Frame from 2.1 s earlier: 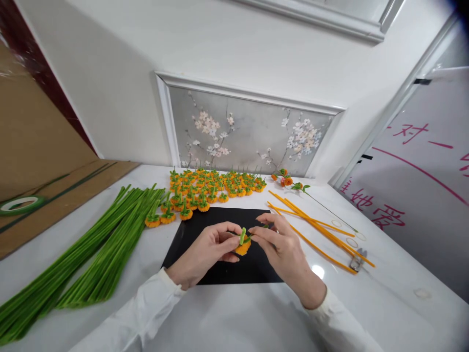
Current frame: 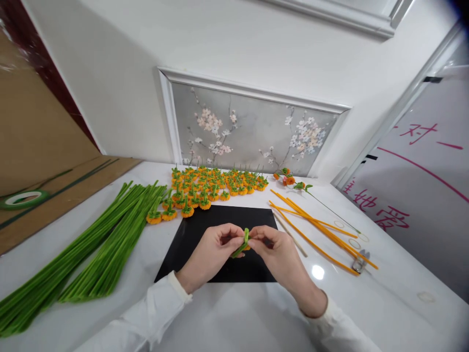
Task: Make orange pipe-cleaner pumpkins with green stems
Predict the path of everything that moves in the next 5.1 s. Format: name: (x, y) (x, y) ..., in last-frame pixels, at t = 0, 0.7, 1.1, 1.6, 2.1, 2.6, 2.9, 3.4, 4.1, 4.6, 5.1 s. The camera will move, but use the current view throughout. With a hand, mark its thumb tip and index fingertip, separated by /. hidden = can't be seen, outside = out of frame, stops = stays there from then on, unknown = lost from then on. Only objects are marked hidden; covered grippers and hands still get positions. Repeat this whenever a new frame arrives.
orange pipe-cleaner pumpkin with green stem: (244, 243) (244, 255) (240, 257) (249, 237) (248, 246) (244, 234) (244, 235) (245, 241) (247, 244) (240, 245) (242, 247)
left hand: (250, 238)/(247, 242) (250, 246)/(246, 252) (245, 245)/(244, 248) (241, 240)/(250, 246) (250, 245)/(246, 247) (245, 230)/(238, 234) (243, 235)/(246, 230) (244, 238)/(248, 238) (246, 240)/(251, 241) (246, 234)/(242, 236) (250, 237)/(247, 239)
right hand: (252, 239)/(248, 239) (254, 245)/(248, 250) (253, 256)/(243, 257) (252, 238)/(252, 246) (257, 240)/(249, 244) (258, 237)/(257, 246) (245, 247)/(244, 250) (249, 247)/(251, 249) (246, 242)/(249, 247) (252, 244)/(244, 243) (254, 247)/(248, 253)

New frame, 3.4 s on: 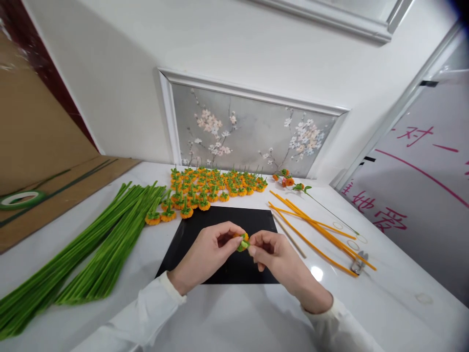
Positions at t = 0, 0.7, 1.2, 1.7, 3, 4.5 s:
left hand: (243, 239)/(247, 239) (245, 241)/(249, 242) (244, 235)/(240, 237) (248, 238)/(245, 240) (244, 235)/(243, 236) (252, 245)/(253, 223)
right hand: (247, 248)/(250, 250) (244, 243)/(248, 248) (250, 245)/(243, 244) (252, 248)/(247, 254) (257, 241)/(248, 239) (255, 234)/(258, 242)

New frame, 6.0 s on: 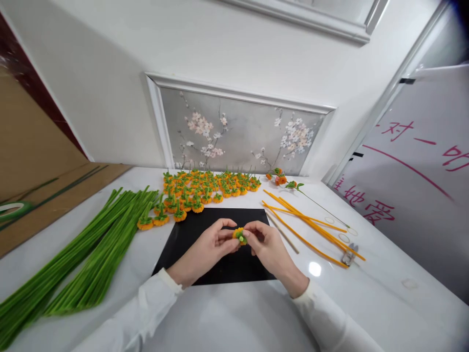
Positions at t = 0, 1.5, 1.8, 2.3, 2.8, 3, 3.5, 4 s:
orange pipe-cleaner pumpkin with green stem: (240, 237) (230, 215) (228, 210) (234, 216) (234, 212) (234, 214) (238, 213) (241, 216)
left hand: (241, 239)/(239, 229) (234, 210)/(229, 215) (214, 201)/(222, 205) (232, 221)/(231, 206) (235, 216)/(232, 209) (237, 215)/(235, 210) (237, 216)/(239, 211) (235, 219)/(245, 213)
right hand: (244, 232)/(242, 234) (232, 222)/(230, 219) (236, 218)/(234, 219) (239, 220)/(234, 219) (241, 214)/(239, 211) (241, 216)/(238, 212) (244, 217)/(240, 216) (244, 218)/(242, 219)

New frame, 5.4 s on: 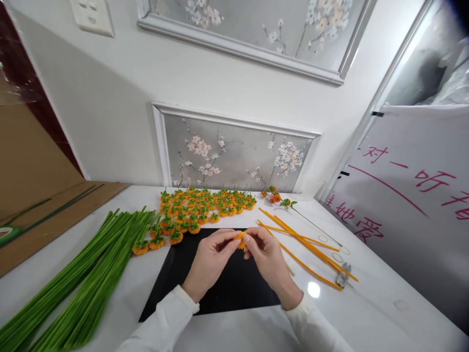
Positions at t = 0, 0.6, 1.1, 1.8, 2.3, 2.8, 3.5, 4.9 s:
left hand: (240, 240)/(244, 236) (237, 237)/(238, 233) (240, 237)/(243, 242) (238, 236)/(237, 244) (241, 243)/(240, 236) (243, 244)/(243, 239) (234, 236)/(236, 235) (242, 246)/(241, 230)
right hand: (245, 235)/(242, 237) (240, 241)/(238, 234) (242, 244)/(238, 238) (239, 245)/(235, 240) (245, 238)/(242, 234) (245, 237)/(244, 238) (242, 244)/(241, 233) (247, 245)/(248, 229)

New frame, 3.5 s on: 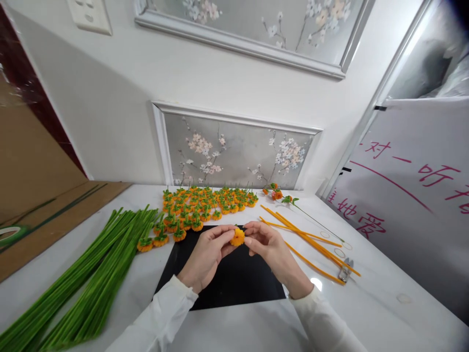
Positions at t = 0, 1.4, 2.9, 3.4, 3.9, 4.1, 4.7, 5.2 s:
orange pipe-cleaner pumpkin with green stem: (237, 237) (241, 232) (246, 237) (242, 237) (233, 237) (233, 238) (215, 223) (207, 231)
left hand: (237, 232)/(239, 230) (244, 241)/(243, 226) (244, 245)/(232, 210) (245, 244)/(242, 219) (240, 239)/(234, 232) (238, 239)/(236, 236) (231, 243)/(231, 243) (231, 243)/(233, 249)
right hand: (244, 240)/(243, 229) (250, 241)/(250, 225) (245, 240)/(241, 242) (240, 243)/(239, 252) (246, 237)/(246, 243) (249, 235)/(248, 241) (222, 214)/(224, 219) (211, 219)/(213, 226)

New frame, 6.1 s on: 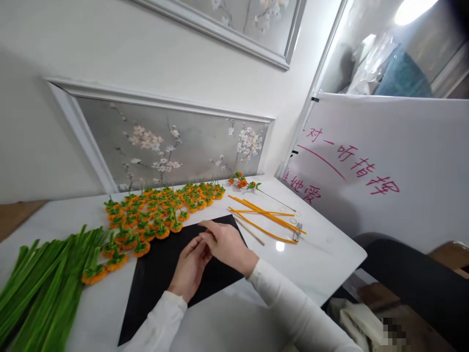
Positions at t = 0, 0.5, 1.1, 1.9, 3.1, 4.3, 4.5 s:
long orange pipe cleaner: (262, 230) (262, 230) (262, 230) (262, 230) (257, 232) (224, 250) (225, 291)
left hand: (212, 238)/(211, 236) (159, 225)/(163, 223) (167, 234)/(171, 241) (168, 237)/(172, 244) (174, 244)/(180, 248) (193, 244)/(191, 239) (188, 245)/(188, 244)
right hand: (206, 231)/(199, 222) (273, 240)/(265, 242) (225, 288)/(225, 262) (256, 272)/(251, 259) (249, 217)/(247, 217) (207, 240)/(200, 240) (192, 249)/(188, 252)

